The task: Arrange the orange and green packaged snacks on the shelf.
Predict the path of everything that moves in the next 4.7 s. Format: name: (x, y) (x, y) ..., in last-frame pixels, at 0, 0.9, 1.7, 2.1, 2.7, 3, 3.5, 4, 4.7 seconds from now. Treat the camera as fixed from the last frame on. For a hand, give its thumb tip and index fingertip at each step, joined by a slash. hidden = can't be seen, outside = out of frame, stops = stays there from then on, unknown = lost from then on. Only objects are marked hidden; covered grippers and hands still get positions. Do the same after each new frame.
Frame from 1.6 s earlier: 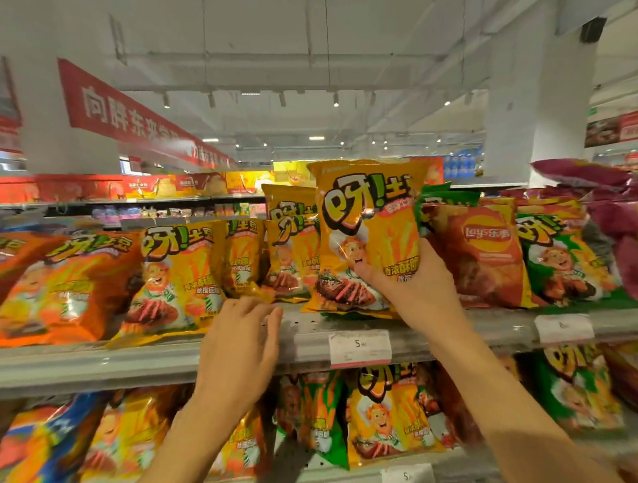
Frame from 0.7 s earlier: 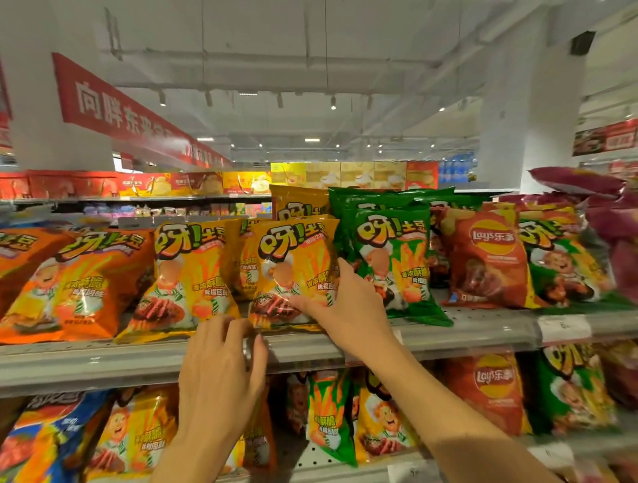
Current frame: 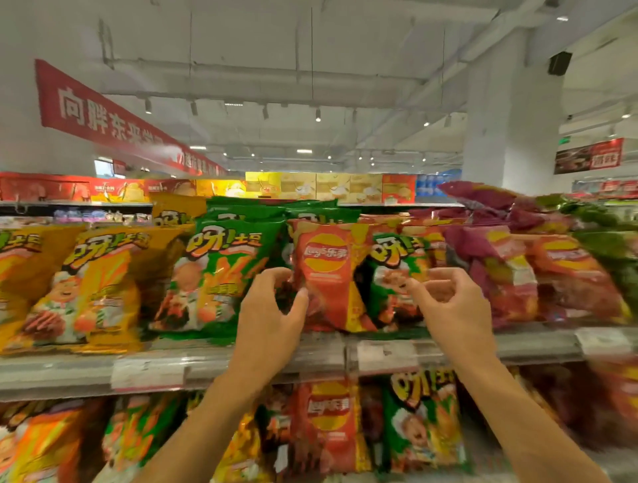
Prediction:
red Lay's chip bag: (329, 277) (317, 272) (383, 259) (404, 273) (411, 275) stops
green potato sticks bag: (401, 279) (393, 275) (517, 239) (518, 262) (352, 259) (308, 273) (299, 275) stops
left hand: (308, 289)/(295, 269) (330, 280)/(296, 278) (406, 270)/(362, 253) (426, 276)/(366, 265) (289, 353)/(281, 340) (291, 353)/(280, 338) (294, 365)/(279, 345) (356, 312)/(355, 310) (552, 285)/(448, 267)
right hand: (405, 274)/(422, 273) (380, 288)/(399, 268) (506, 263)/(522, 245) (509, 287)/(530, 269) (335, 277)/(370, 254) (291, 286)/(325, 270) (281, 290)/(310, 272) (408, 284)/(407, 282) (592, 284)/(600, 268)

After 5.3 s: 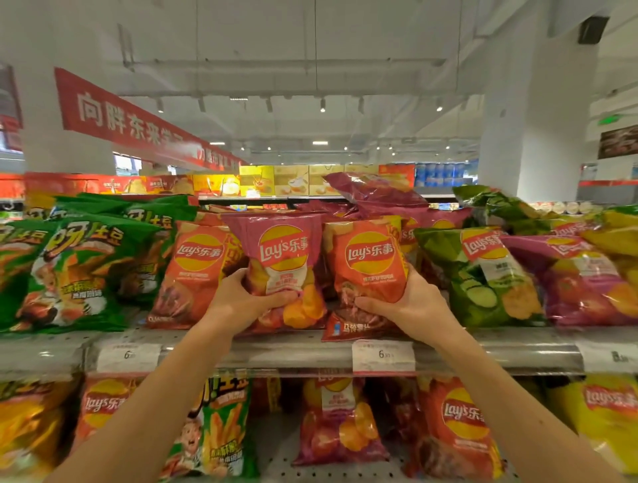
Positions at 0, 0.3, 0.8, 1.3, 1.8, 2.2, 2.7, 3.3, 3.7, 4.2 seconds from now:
magenta Lay's chip bag: (281, 271) (310, 261) (352, 270) (363, 274) stops
red Lay's chip bag: (367, 277) (418, 249) (439, 263) (318, 254) (262, 272) (256, 274) stops
green cucumber Lay's bag: (483, 277) (483, 277) (483, 277) (483, 277) (483, 277) (483, 277) (483, 277) (471, 277) (476, 278) (462, 269)
magenta tomato Lay's bag: (578, 279) (578, 279) (578, 279) (578, 279) (578, 279) (578, 279) (578, 279) (578, 279) (572, 282) (598, 265)
left hand: (298, 294)/(271, 272) (329, 283)/(300, 263) (369, 285)/(352, 282) (234, 316)/(230, 325) (220, 343)/(213, 334) (223, 348)/(212, 336) (334, 307)/(334, 307) (525, 271)/(430, 266) (523, 285)/(483, 280) (496, 279)/(455, 256)
right hand: (352, 300)/(382, 265) (402, 277)/(439, 245) (420, 295)/(458, 253) (293, 284)/(353, 251) (235, 291)/(301, 269) (230, 300)/(301, 277) (422, 288)/(429, 284) (621, 276)/(634, 268) (568, 276)/(587, 286) (610, 280)/(584, 259)

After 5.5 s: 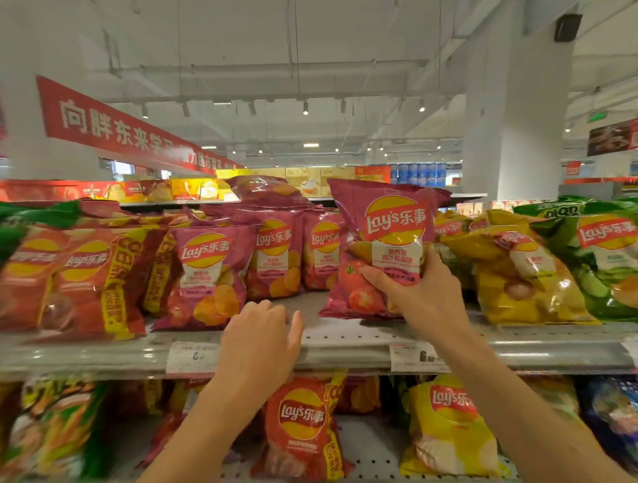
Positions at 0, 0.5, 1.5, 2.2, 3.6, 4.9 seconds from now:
magenta tomato Lay's bag: (384, 249) (300, 276) (294, 278) (294, 278) (294, 278) hidden
yellow Lay's chip bag: (523, 275) (523, 275) (523, 275) (501, 276) (549, 259) (557, 262)
green cucumber Lay's bag: (606, 264) (606, 264) (606, 264) (633, 266) outside (574, 271)
left hand: (301, 309)/(288, 323) (263, 335)/(256, 335) (463, 302)/(448, 289) (568, 273)/(465, 277) (601, 282)/(568, 286) (611, 309)/(601, 304)
right hand: (362, 267)/(395, 246) (278, 291)/(311, 283) (561, 292)/(563, 294) (628, 278)/(607, 276) outside outside

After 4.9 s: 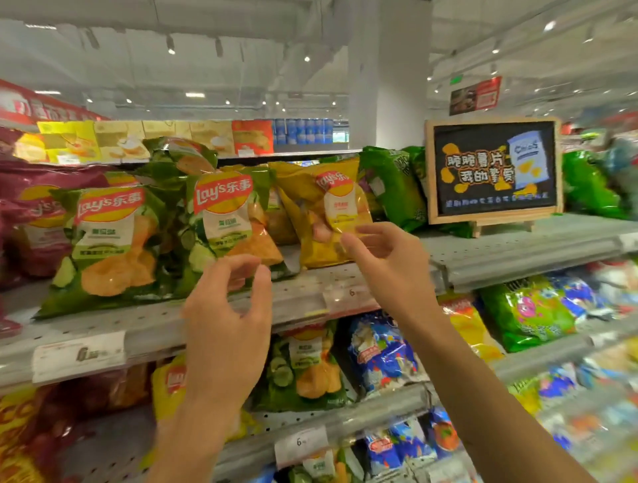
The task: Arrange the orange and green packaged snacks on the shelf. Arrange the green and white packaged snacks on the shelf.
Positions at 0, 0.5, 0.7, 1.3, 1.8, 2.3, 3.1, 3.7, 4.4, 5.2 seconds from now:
left hand: (263, 266)/(265, 260) (555, 246)/(553, 242) outside outside outside/(628, 162) outside outside outside outside outside
right hand: (340, 232)/(350, 229) (616, 249)/(622, 253) outside outside outside outside outside outside outside outside

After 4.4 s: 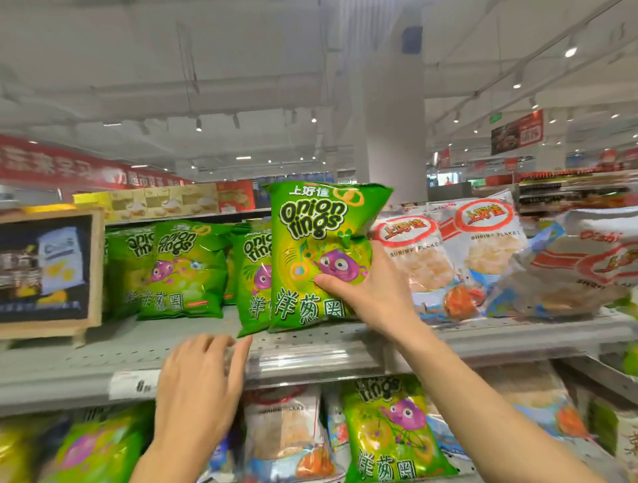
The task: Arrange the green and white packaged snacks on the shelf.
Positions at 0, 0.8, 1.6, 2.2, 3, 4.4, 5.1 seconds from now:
green onion rings bag: (319, 254) (288, 279) stops
white shrimp flakes bag: (287, 433) (287, 433) (287, 433) (287, 426) (290, 427) (386, 423) (386, 423)
green onion rings bag: (394, 428) (394, 428) (394, 428) (386, 424) (411, 422) (288, 459) (248, 437)
left hand: (246, 340)/(234, 360) (250, 366)/(228, 349) outside/(245, 464) (289, 438)/(249, 418) (297, 439)/(277, 422) outside outside
right hand: (313, 280)/(347, 248) (284, 312)/(327, 276) (415, 471)/(430, 459) (386, 434)/(411, 409) (401, 435)/(422, 408) outside/(310, 460) (271, 459)/(298, 425)

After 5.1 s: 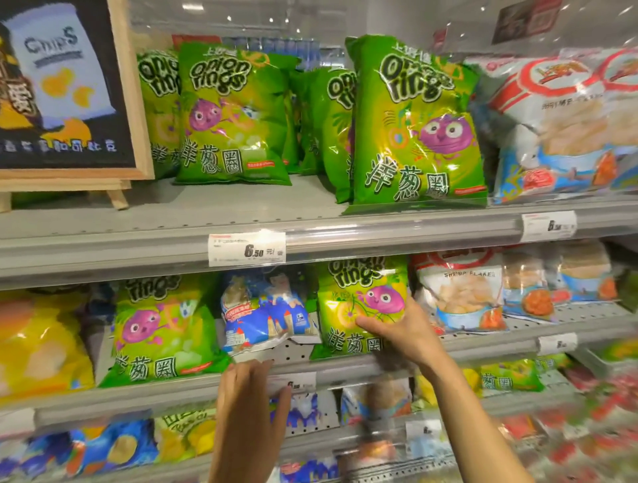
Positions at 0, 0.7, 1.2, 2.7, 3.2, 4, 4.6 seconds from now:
green onion rings bag: (362, 305) (361, 300) (391, 299) stops
green onion rings bag: (161, 331) (161, 331) (161, 331) (120, 331) (228, 316) (187, 324) (187, 324)
blue snack bag: (264, 309) (264, 309) (264, 309) (276, 322) (330, 326) (268, 332) (118, 331)
left hand: (283, 392)/(269, 373) (284, 390)/(274, 366) (184, 366)/(182, 346) (127, 331)/(108, 316) (235, 318)/(216, 301) (177, 358)/(176, 336) (2, 418)/(9, 401)
right hand: (358, 325)/(375, 296) (361, 324)/(380, 302) (309, 310)/(327, 290) (269, 338)/(291, 311) (320, 362)/(335, 343) (246, 382)/(288, 344) (78, 365)/(150, 327)

